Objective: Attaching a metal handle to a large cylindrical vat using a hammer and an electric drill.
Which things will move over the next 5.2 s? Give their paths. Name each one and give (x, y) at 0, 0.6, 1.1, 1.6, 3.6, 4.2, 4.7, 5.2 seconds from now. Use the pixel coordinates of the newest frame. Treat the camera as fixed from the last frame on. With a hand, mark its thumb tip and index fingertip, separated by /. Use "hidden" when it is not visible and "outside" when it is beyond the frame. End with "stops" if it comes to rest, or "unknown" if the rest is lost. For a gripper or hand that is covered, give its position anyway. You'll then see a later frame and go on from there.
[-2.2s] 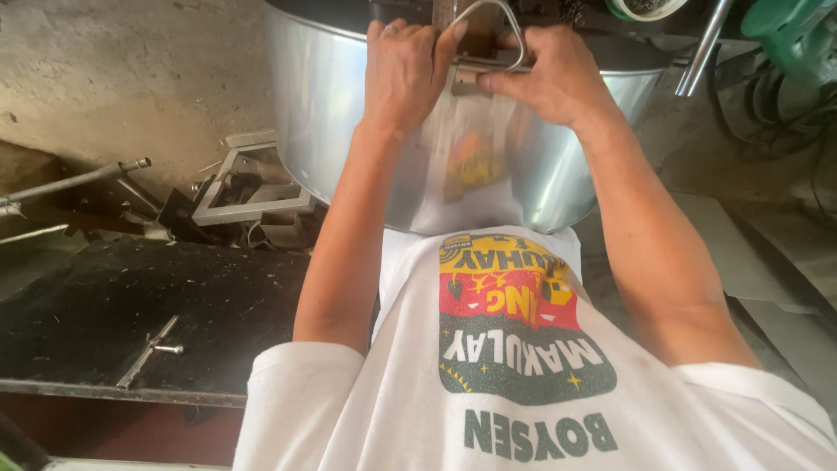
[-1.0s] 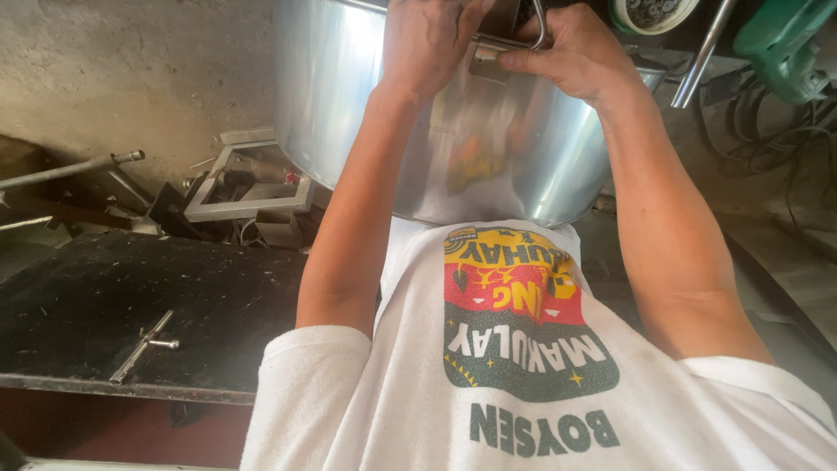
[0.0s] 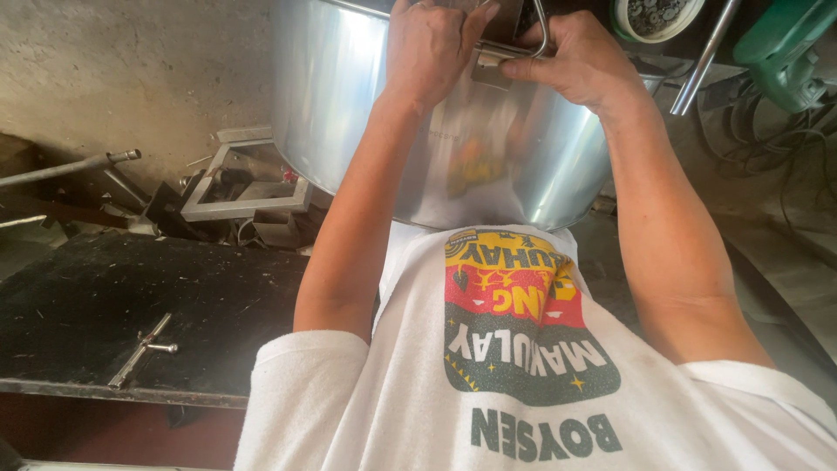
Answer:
large shiny metal vat: (458, 120) (462, 119) (476, 121) (479, 124) (469, 123) (478, 122) (481, 130) (474, 138)
metal loop handle: (513, 26) (516, 20) (511, 11) (482, 15) (546, 8) (537, 11) (538, 17) (526, 24)
yellow-handled hammer: hidden hidden outside outside (585, 129) (604, 97) (547, 99) (535, 101)
left hand: (489, 3)/(463, 32) (492, 8)/(460, 38) outside/(449, 29) outside/(425, 19) (506, 5)/outside (502, 7)/(484, 1) (495, 5)/(479, 0) (502, 11)/(486, 2)
right hand: (509, 74)/(512, 54) (515, 73)/(525, 49) (792, 21)/(801, 37) outside (551, 131)/(569, 121) (580, 100)/(596, 122) (537, 111)/(566, 106) (528, 118)/(560, 116)

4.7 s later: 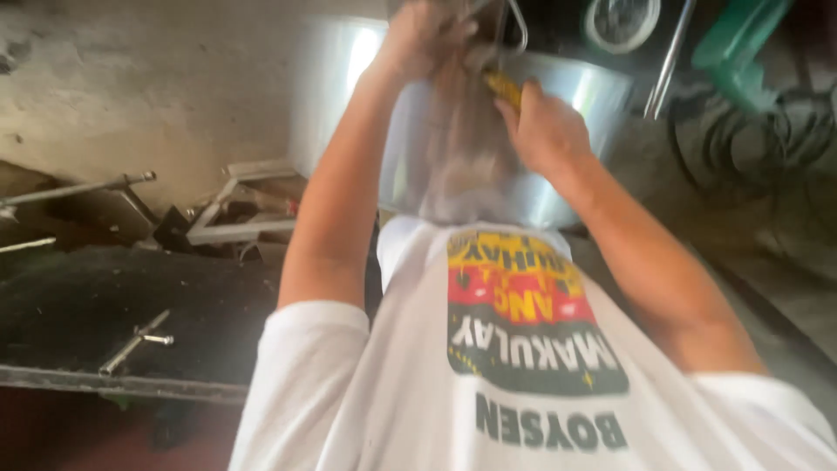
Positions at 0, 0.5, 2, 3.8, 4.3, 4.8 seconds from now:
large shiny metal vat: (455, 131) (449, 138) (462, 119) hidden (429, 132) (434, 130)
yellow-handled hammer: (507, 89) (499, 94) (510, 140) (627, 146) (494, 93) (502, 95)
left hand: (458, 17)/(445, 15) (464, 20)/(451, 15) (468, 19)/(444, 34) unknown

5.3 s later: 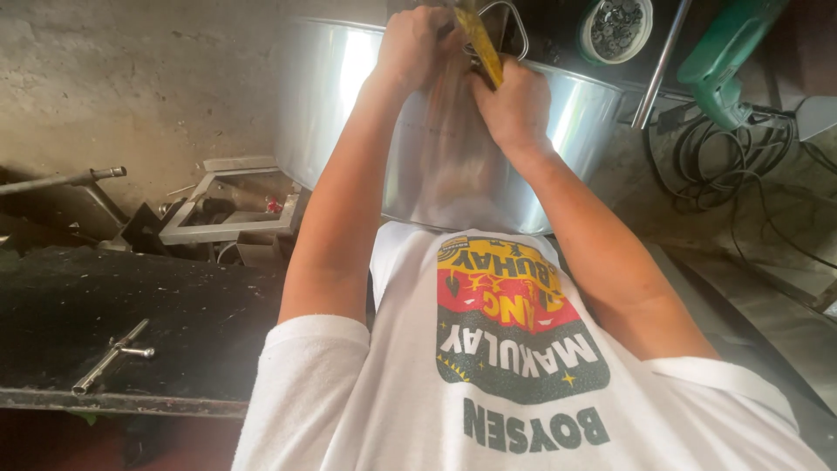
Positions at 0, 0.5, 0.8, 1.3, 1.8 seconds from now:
large shiny metal vat: (445, 133) (457, 134) (463, 138) (459, 138) (449, 138)
yellow-handled hammer: (481, 47) (522, 59) (622, 45) (582, 134) (580, 145)
left hand: (465, 31)/(451, 24) (474, 34)/(443, 42) (479, 33)/(447, 42) (478, 37)/(447, 42) (486, 37)/(463, 20)
right hand: (467, 75)/(486, 67) (521, 76)/(530, 88) (605, 69)/(610, 91) (572, 161)/(576, 166) (557, 176)/(566, 183)

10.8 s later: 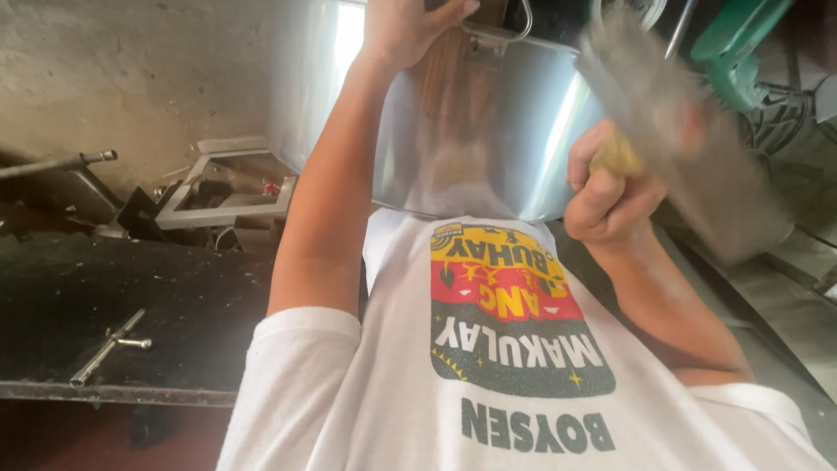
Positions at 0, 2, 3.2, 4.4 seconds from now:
yellow-handled hammer: (641, 147) (550, 115) (622, 180) (668, 190)
right hand: (565, 147)/(569, 157) (549, 161)/(563, 172) (553, 166)/(564, 173) (574, 160)/(580, 183)

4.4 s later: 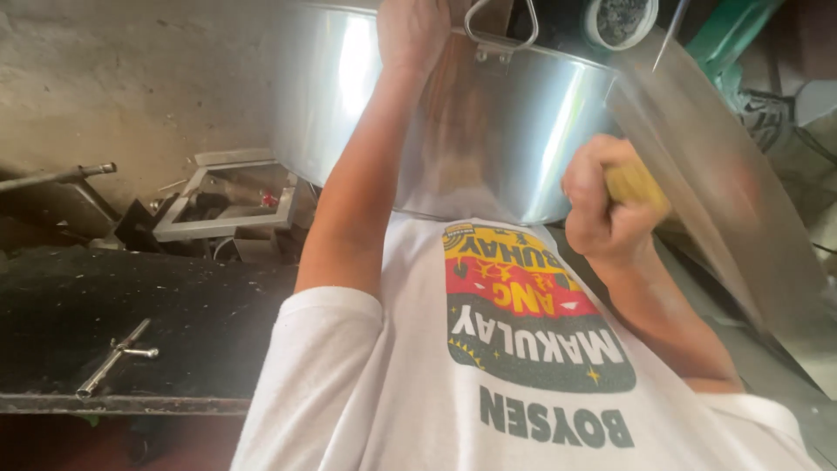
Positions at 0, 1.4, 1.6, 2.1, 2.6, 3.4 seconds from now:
large shiny metal vat: (445, 124) (458, 111) (470, 119) (487, 119) (485, 119) (471, 128)
metal loop handle: (501, 24) (485, 0) (485, 0) (485, 0) outside (492, 21)
yellow-handled hammer: (660, 183) (733, 75) (709, 49) hidden hidden hidden
green electric drill: (730, 46) (730, 46) (730, 46) (722, 42) (714, 38) (777, 60)
left hand: outside/(430, 10) (558, 57)/(549, 51) (605, 10)/(596, 4) (581, 6)/outside (479, 18)/outside (477, 15)/(440, 38)
right hand: (569, 157)/(575, 181) (709, 89)/(712, 105) (697, 69)/(720, 60) unknown

